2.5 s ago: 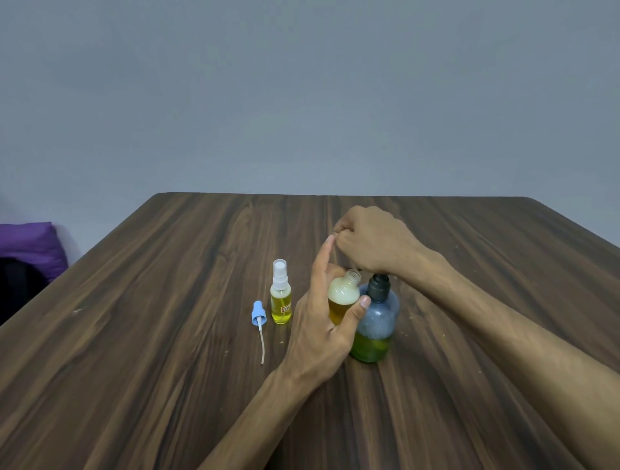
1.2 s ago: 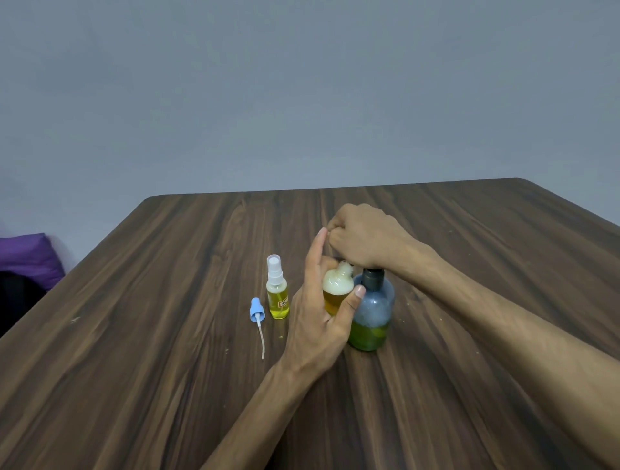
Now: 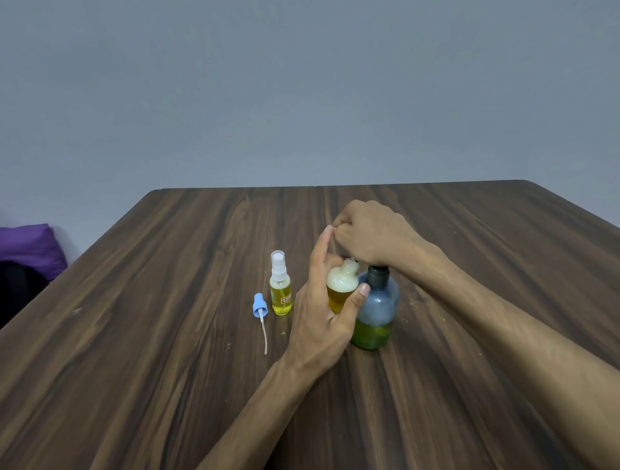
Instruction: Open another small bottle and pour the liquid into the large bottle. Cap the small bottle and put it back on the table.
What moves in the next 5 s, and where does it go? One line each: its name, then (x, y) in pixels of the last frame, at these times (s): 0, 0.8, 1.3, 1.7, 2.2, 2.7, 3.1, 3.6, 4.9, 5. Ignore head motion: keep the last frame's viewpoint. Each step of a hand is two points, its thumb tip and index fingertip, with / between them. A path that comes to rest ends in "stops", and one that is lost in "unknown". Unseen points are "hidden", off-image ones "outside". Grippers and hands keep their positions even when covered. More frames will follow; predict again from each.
small round bottle of yellow liquid: (341, 288) (340, 289) (341, 288) (340, 287) (339, 286) (324, 283) (320, 301) (243, 322) (253, 328) (266, 326)
blue spray cap with tube: (260, 308) (260, 308) (260, 308) (260, 308) (260, 308) (260, 308) (260, 308) hidden (280, 289) (298, 267)
left hand: (360, 281)/(323, 229) (360, 281)/(323, 229) (361, 280)/(326, 229) (363, 280)/(327, 228) (364, 278)/(325, 226) (325, 295)/(310, 233) (334, 306)/(284, 247) (268, 331)/(218, 275) (275, 338)/(235, 286) (289, 339)/(249, 283)
right hand: (342, 226)/(336, 238) (344, 222)/(348, 244) (342, 226)/(342, 247) (341, 225)/(339, 244) (361, 195)/(347, 212) (404, 235)/(389, 238) (402, 292)/(389, 289) (280, 329)/(282, 328) (275, 303)/(284, 287) (290, 279)/(300, 260)

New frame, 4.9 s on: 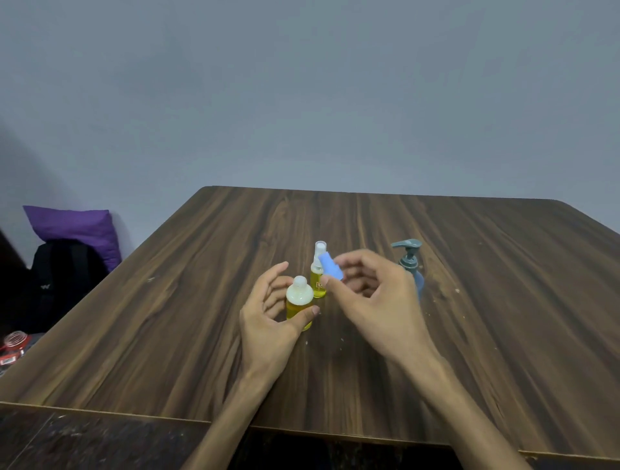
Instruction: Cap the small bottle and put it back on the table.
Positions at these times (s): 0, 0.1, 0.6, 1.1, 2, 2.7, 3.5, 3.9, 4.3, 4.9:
small round bottle of yellow liquid: (299, 302) (310, 301) (331, 302) (334, 302) (340, 307) (342, 317) stops
blue spray cap with tube: (330, 267) (348, 250) (369, 228) (349, 264) (349, 281) (353, 294) stops
left hand: (316, 312)/(287, 266) (329, 314)/(299, 265) (349, 313)/(318, 263) (351, 310)/(320, 261) (361, 313)/(326, 262) (363, 329)/(331, 271) (357, 326)/(333, 273) (353, 328)/(334, 275) (348, 328)/(335, 276) (347, 329)/(335, 277)
right hand: (325, 278)/(333, 267) (341, 259)/(349, 245) (366, 241)/(367, 226) (346, 276)/(347, 257) (357, 286)/(345, 259) (341, 296)/(353, 279) (343, 310)/(348, 300) (342, 303)/(356, 300) (339, 304)/(354, 296) (340, 306)/(354, 290)

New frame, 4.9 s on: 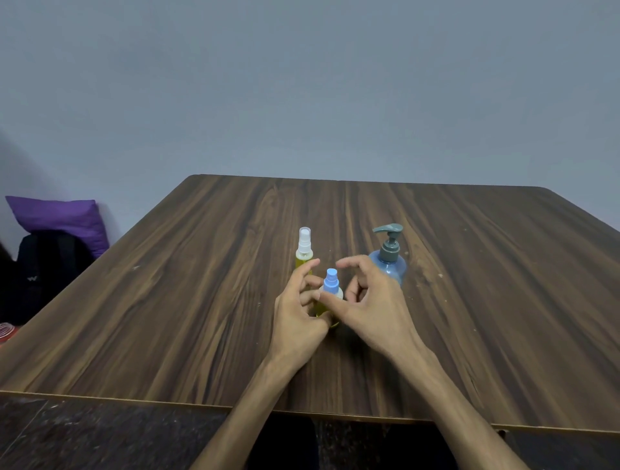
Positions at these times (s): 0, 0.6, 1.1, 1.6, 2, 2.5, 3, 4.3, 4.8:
small round bottle of yellow liquid: (325, 304) (326, 304) (326, 303) (335, 297) (338, 275) stops
blue spray cap with tube: (331, 281) (332, 279) (333, 279) (337, 273) (341, 251) stops
large blue-green pump bottle: (387, 266) (387, 266) (387, 266) (387, 266) (374, 265) (369, 258) stops
small white-capped spray bottle: (304, 254) (304, 254) (304, 254) (304, 254) (304, 254) (304, 254) (320, 261) (325, 262) (349, 254)
left hand: (331, 313)/(319, 262) (330, 311)/(323, 268) (338, 301)/(329, 274) (345, 307)/(336, 273) (342, 288)/(334, 262) (330, 279)/(292, 238) (326, 282)/(319, 254) (322, 282)/(311, 250) (347, 294)/(339, 247)
right hand: (322, 290)/(336, 274) (319, 282)/(336, 290) (319, 282)/(341, 293) (359, 287)/(403, 255) (362, 281)/(378, 246) (361, 278)/(370, 240) (359, 279)/(372, 239) (352, 284)/(376, 244) (370, 284)/(386, 246)

